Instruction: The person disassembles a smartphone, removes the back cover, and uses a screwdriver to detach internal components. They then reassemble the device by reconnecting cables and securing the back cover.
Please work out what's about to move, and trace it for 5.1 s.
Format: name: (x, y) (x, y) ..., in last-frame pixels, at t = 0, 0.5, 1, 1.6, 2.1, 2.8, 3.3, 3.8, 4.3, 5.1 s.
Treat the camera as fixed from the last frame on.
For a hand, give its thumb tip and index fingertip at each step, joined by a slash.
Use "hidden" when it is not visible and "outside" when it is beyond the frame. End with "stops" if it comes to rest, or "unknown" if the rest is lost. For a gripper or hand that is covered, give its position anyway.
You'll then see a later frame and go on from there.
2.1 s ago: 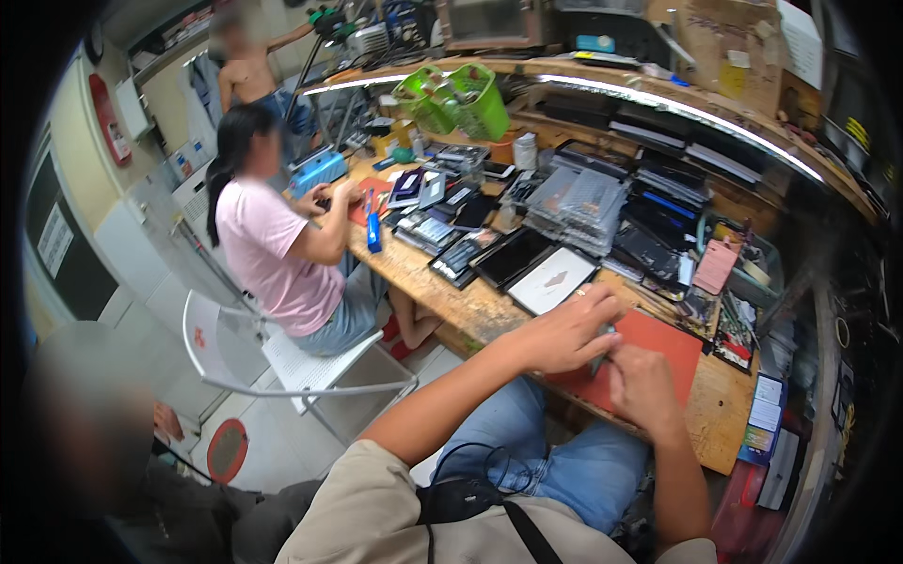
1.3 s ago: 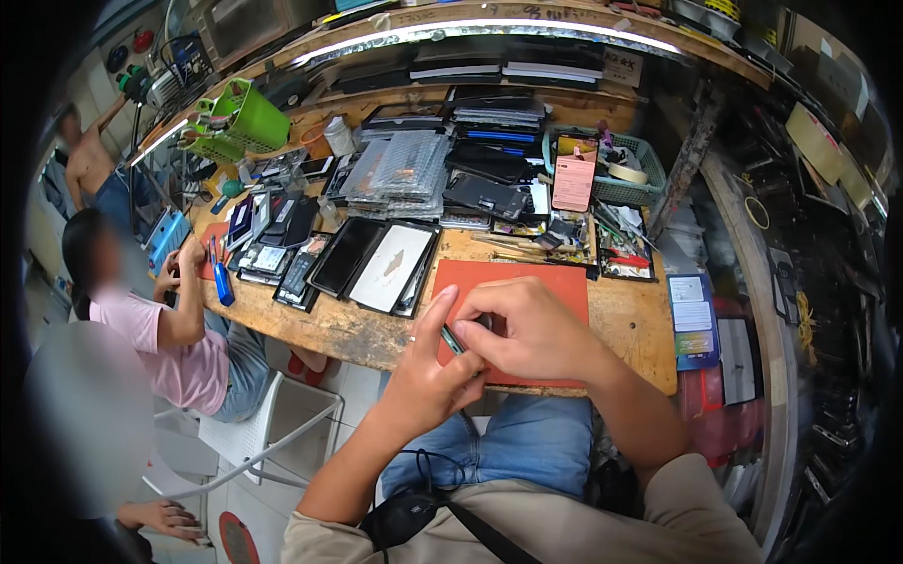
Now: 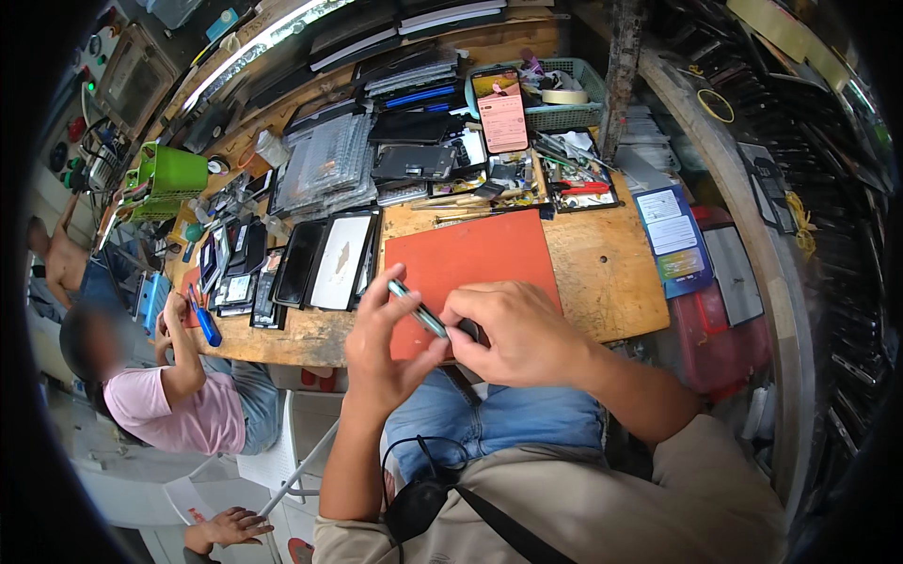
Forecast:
mint green smartphone: (425, 314) (390, 292) (392, 306) (381, 304) (421, 299) (440, 316) (414, 303) (418, 302) (437, 306) (415, 306)
small dark pry tool: (468, 330) (427, 313) hidden hidden hidden hidden hidden hidden hidden hidden
left hand: (445, 340)/(417, 292) (397, 299)/(373, 271) (387, 298)/(366, 280) (394, 321)/(348, 292) (453, 322)/(389, 273) (456, 364)/(403, 302) (406, 304)/(379, 253) (414, 310)/(382, 255) (433, 304)/(403, 251) (419, 312)/(387, 255)
right hand: (454, 335)/(458, 327) (420, 312)/(422, 307) (432, 327)/(437, 325) (439, 326)/(439, 318) (558, 171)/(557, 168) (443, 331)/(432, 288) (435, 330)/(417, 293) (437, 333)/(418, 294) (455, 321)/(431, 290) (446, 331)/(420, 296)

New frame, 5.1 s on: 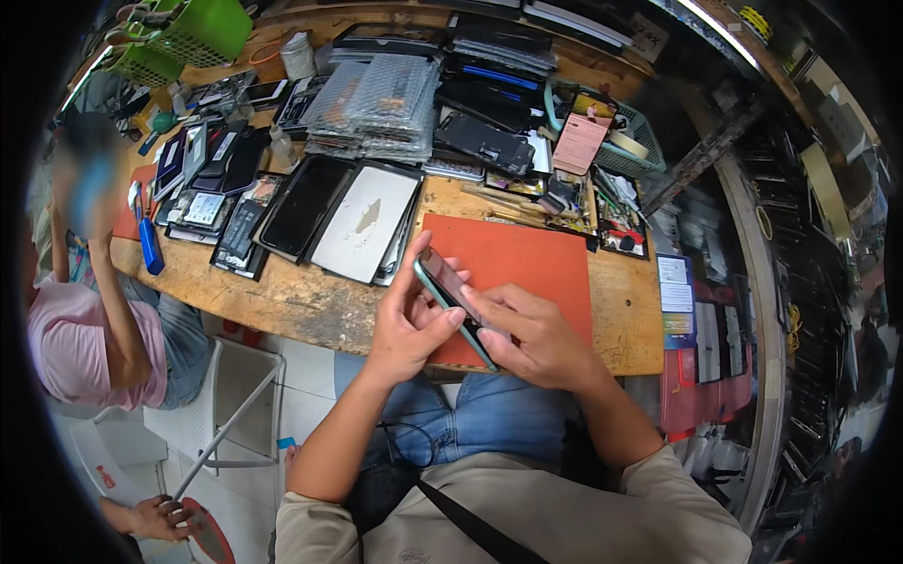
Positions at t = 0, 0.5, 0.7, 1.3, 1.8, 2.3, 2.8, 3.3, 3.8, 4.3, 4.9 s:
mint green smartphone: (453, 303) (452, 303) (452, 301) (452, 295) (460, 279) (464, 281) (449, 317) (452, 314) (447, 313) (449, 320) (459, 314)
left hand: (463, 312)/(426, 233) (462, 311)/(424, 234) (461, 311)/(423, 232) (452, 312)/(406, 233) (459, 314)/(396, 225) (464, 323)/(404, 238) (396, 354)/(362, 294) (388, 290)/(390, 249) (388, 290)/(385, 249) (388, 300)/(383, 258) (405, 321)/(417, 313)
right hand: (482, 339)/(464, 294) (481, 339)/(463, 291) (481, 338)/(463, 293) (496, 294)/(473, 268) (514, 249)/(491, 260) (497, 286)/(491, 251) (502, 291)/(487, 260) (565, 307)/(565, 293) (510, 369)/(506, 359) (504, 366)/(501, 358) (632, 206)/(630, 189)

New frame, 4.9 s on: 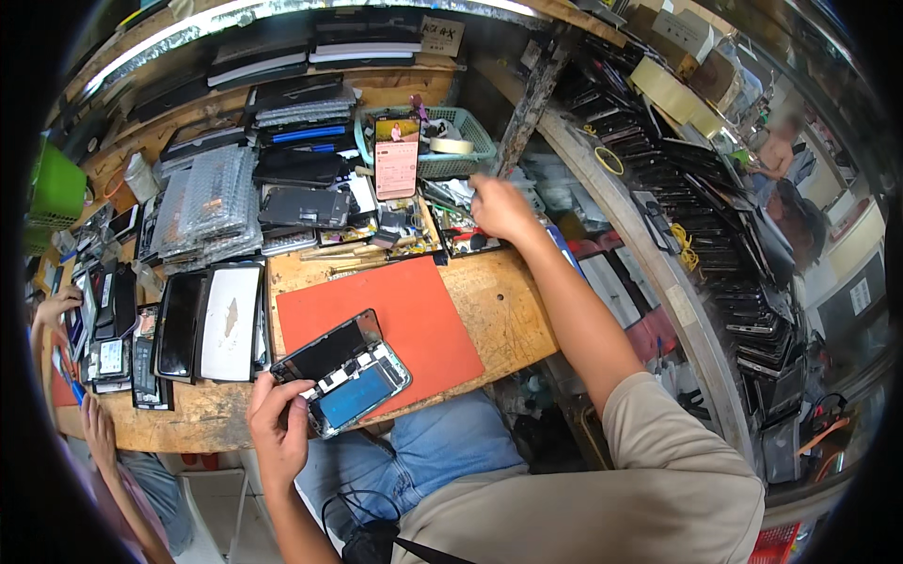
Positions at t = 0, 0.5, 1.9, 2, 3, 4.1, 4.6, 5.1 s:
brass precision screwdriver: hidden hidden (354, 277) (361, 275) (364, 345) hidden (358, 355) (356, 361)
left hand: (299, 400)/(306, 389) (300, 402)/(301, 383) (293, 399)/(300, 375) (288, 398)/(292, 369) (318, 383)/(298, 344) (340, 375)/(330, 368) stops
right hand: (476, 202)/(469, 187) (469, 200)/(472, 199) (372, 275)/(361, 266) (379, 274)/(368, 263) (351, 348)/(359, 335) (363, 370)/(347, 359) (370, 352)/(354, 340) (371, 360)/(353, 345)

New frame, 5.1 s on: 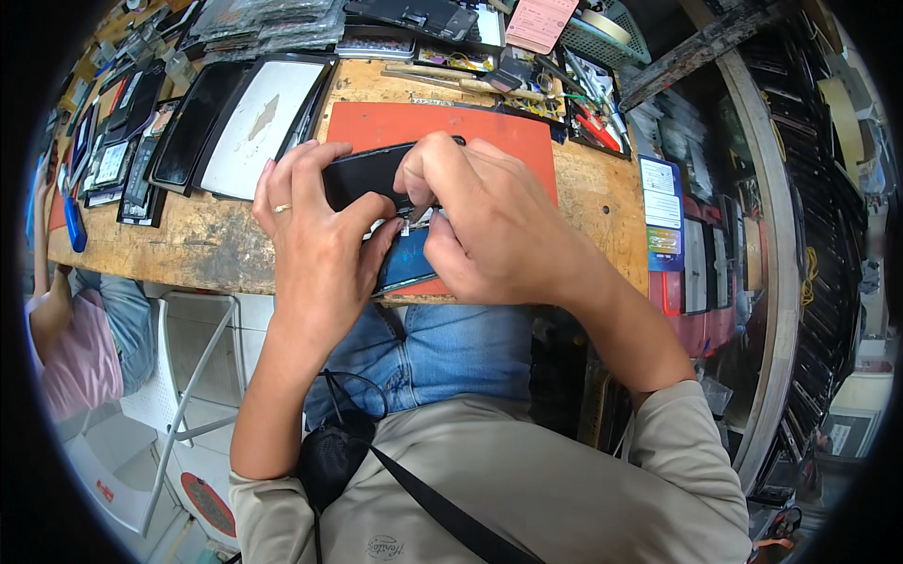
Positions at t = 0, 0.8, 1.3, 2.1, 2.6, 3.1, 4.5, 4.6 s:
brass precision screwdriver: (418, 213) (448, 190) (458, 185) (463, 185) (449, 205) (422, 213) (408, 208) (415, 210)
left hand: (385, 226)/(378, 214) (381, 227)/(369, 202) (378, 226)/(369, 203) (381, 229)/(370, 211) (367, 233)/(366, 218) (358, 225)/(357, 209) (371, 227)/(369, 216) (372, 230)/(372, 217)
right hand: (437, 219)/(424, 189) (448, 192)/(463, 165) (447, 173)/(478, 161) (453, 171)/(488, 164) (444, 191)/(472, 183) (427, 195)/(457, 194) (430, 211)/(417, 183) (431, 213)/(426, 184)

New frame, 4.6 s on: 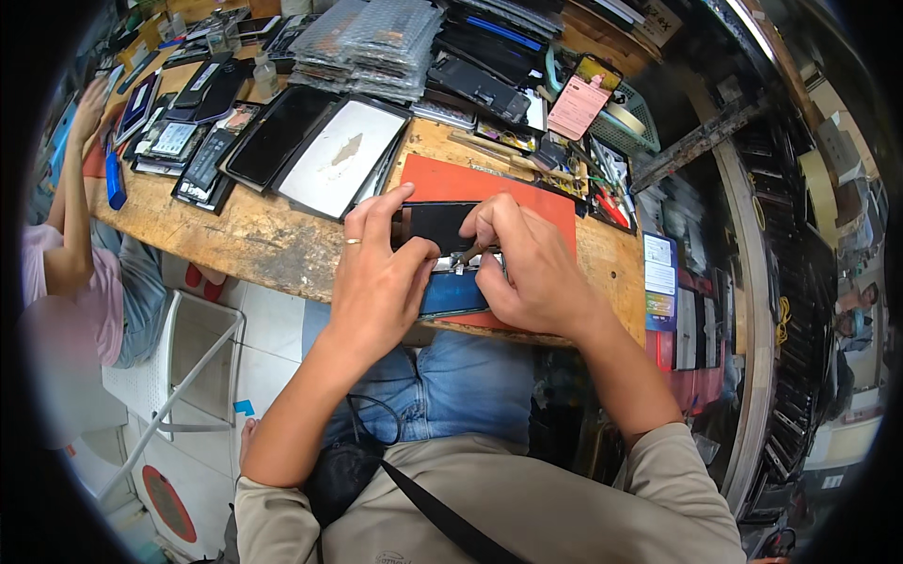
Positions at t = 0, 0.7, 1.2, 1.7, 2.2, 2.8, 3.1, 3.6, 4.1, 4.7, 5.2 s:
brass precision screwdriver: (471, 252) (481, 249) (474, 244) (471, 245) hidden hidden hidden (499, 237) (504, 234) (475, 241) (473, 245)
left hand: (424, 266)/(428, 255) (422, 271)/(423, 261) (439, 257)/(437, 247) (431, 255)/(431, 245) (430, 254)/(431, 244) (429, 255)/(431, 247) (427, 252)/(432, 243) (429, 266)/(434, 253) (430, 266)/(434, 254) (412, 249)/(417, 239) (417, 254)/(426, 242)
right hand: (482, 257)/(485, 233) (489, 241)/(509, 232) (482, 234)/(498, 223) (478, 229)/(494, 227) (474, 227)/(490, 224) (473, 233)/(485, 226) (476, 240)/(477, 229) (502, 247)/(512, 220) (510, 218)/(524, 215) (487, 235)/(503, 223) (486, 231)/(503, 221)

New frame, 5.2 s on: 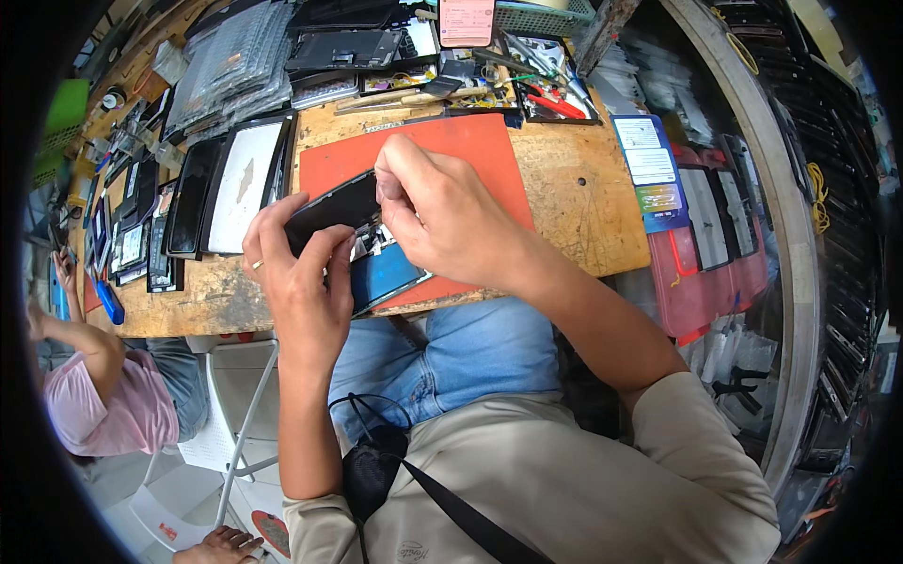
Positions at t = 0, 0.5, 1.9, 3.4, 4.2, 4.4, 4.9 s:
mint green smartphone: (360, 243) (366, 239) (366, 247) (385, 237) (356, 251) (362, 247) (353, 255)
brass precision screwdriver: (375, 221) (384, 216) (451, 207) (454, 200) (452, 197) (466, 200) (385, 211)
left hand: (343, 247)/(342, 234) (358, 251)/(358, 238) (292, 253)/(294, 240) (340, 249)/(331, 250) (257, 236)/(252, 224) (303, 241)/(292, 204) (308, 241)/(304, 208)
right hand: (389, 199)/(394, 183) (398, 198)/(402, 189) (393, 182)/(399, 185) (405, 181)/(410, 182) (406, 182)/(403, 178) (428, 158)/(415, 152) (371, 224)/(360, 200)

